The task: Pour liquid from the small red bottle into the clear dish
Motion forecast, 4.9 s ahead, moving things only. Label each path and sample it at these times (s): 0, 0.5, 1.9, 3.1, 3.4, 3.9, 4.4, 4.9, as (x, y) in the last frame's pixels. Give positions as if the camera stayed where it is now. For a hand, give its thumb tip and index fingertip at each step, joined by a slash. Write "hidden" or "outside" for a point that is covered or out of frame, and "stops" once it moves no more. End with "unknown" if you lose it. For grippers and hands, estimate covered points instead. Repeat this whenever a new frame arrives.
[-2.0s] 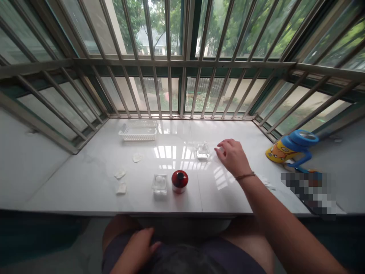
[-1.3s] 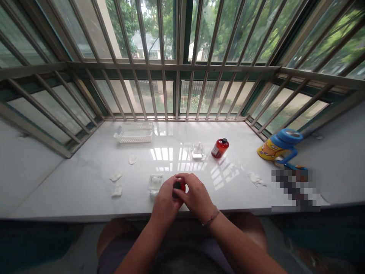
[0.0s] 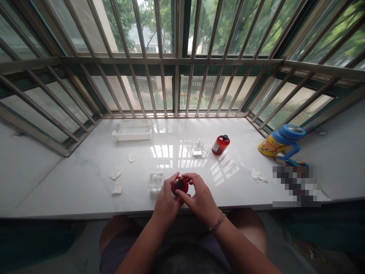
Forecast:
small red bottle: (181, 186) (180, 186) (187, 186) (195, 170) (177, 167) stops
black bottle cap: (180, 183) (180, 183) (231, 175) stops
clear square glass container: (156, 182) (156, 182) (156, 182) (156, 182) (162, 190) (180, 196) stops
white spray pump top: (155, 178) (155, 178) hidden (155, 180) (160, 187) (180, 194) stops
left hand: (184, 193)/(177, 175) (183, 193)/(176, 175) (179, 192)/(165, 174) (163, 186)/(151, 173) (169, 196)/(156, 178) (184, 204)/(176, 184) (183, 202)/(176, 183) (185, 203)/(179, 190)
right hand: (180, 191)/(182, 178) (182, 188)/(182, 177) (223, 172)/(225, 174) (189, 178)/(201, 158) (173, 176)/(180, 155) (180, 199)/(180, 188) (185, 196)/(182, 185) (195, 192)/(192, 178)

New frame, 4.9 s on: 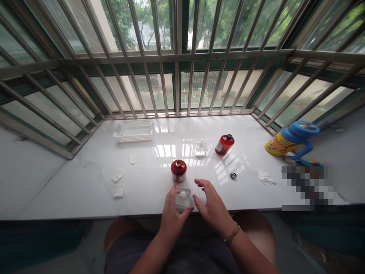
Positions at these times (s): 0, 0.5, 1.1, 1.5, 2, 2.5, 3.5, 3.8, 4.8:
white spray pump top: (182, 195) (183, 194) (182, 195) (181, 196) (182, 195) (182, 194) (185, 198) (189, 200) (268, 177)
left hand: (188, 207)/(181, 193) (186, 205)/(178, 192) (184, 203)/(175, 187) (184, 203)/(177, 186) (185, 204)/(179, 191) (182, 203)/(176, 188) stops
right hand: (197, 196)/(195, 181) (192, 204)/(189, 187) (185, 199)/(184, 181) (188, 199)/(181, 182) (190, 197)/(192, 176) (183, 200)/(187, 178) (191, 202)/(198, 180) (193, 203)/(201, 182) (264, 177)/(273, 173)

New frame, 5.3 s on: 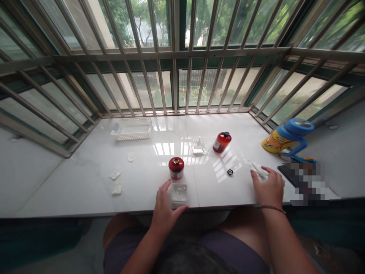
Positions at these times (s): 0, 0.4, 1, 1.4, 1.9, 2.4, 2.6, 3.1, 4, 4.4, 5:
small red bottle: (176, 167) (176, 167) (176, 167) (176, 167) (176, 167) (176, 171) (174, 177) (174, 182) (181, 179) (181, 184) (183, 193)
clear square glass container: (180, 194) (179, 194) (181, 192) (184, 193) (193, 190) (205, 182) (205, 183) (203, 186) (204, 184) (204, 182) (202, 184)
left hand: (183, 204)/(169, 182) (182, 202)/(171, 182) (179, 203)/(175, 185) (187, 202)/(178, 188) (178, 184)/(166, 174) (184, 177)/(175, 160) (184, 183)/(173, 169) (179, 191)/(173, 170) (190, 193)/(175, 168) (185, 192)/(180, 172) (184, 204)/(181, 182)
right hand: (253, 171)/(261, 168) (207, 193)/(207, 183) (187, 202)/(187, 182) (184, 205)/(190, 183) (190, 196)/(198, 181) (200, 188)/(210, 174) (201, 190)/(210, 175) (200, 193)/(208, 177) (200, 192)/(208, 175) (201, 190)/(209, 173) (203, 190)/(206, 174)

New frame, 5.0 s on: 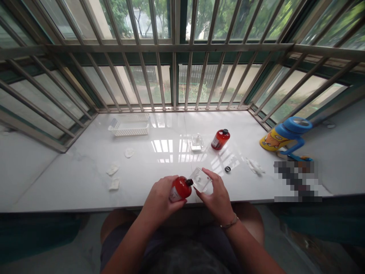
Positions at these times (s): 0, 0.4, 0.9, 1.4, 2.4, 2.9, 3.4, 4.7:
clear square glass container: (200, 180) (198, 181) (197, 183) (197, 184) (192, 181) (192, 180) stops
right hand: (200, 186)/(204, 170) (193, 185)/(203, 174) (187, 192)/(204, 174) (190, 192)/(202, 172) (196, 188)/(194, 168) (198, 186)/(192, 168) (199, 185)/(190, 167) (199, 184)/(187, 166)

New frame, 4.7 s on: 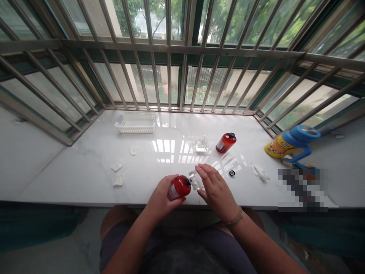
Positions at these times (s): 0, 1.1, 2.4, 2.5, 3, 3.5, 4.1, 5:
right hand: (204, 185)/(195, 167) (205, 183)/(196, 166) (205, 181)/(196, 166) (205, 181)/(196, 166) (204, 179)/(196, 166) stops

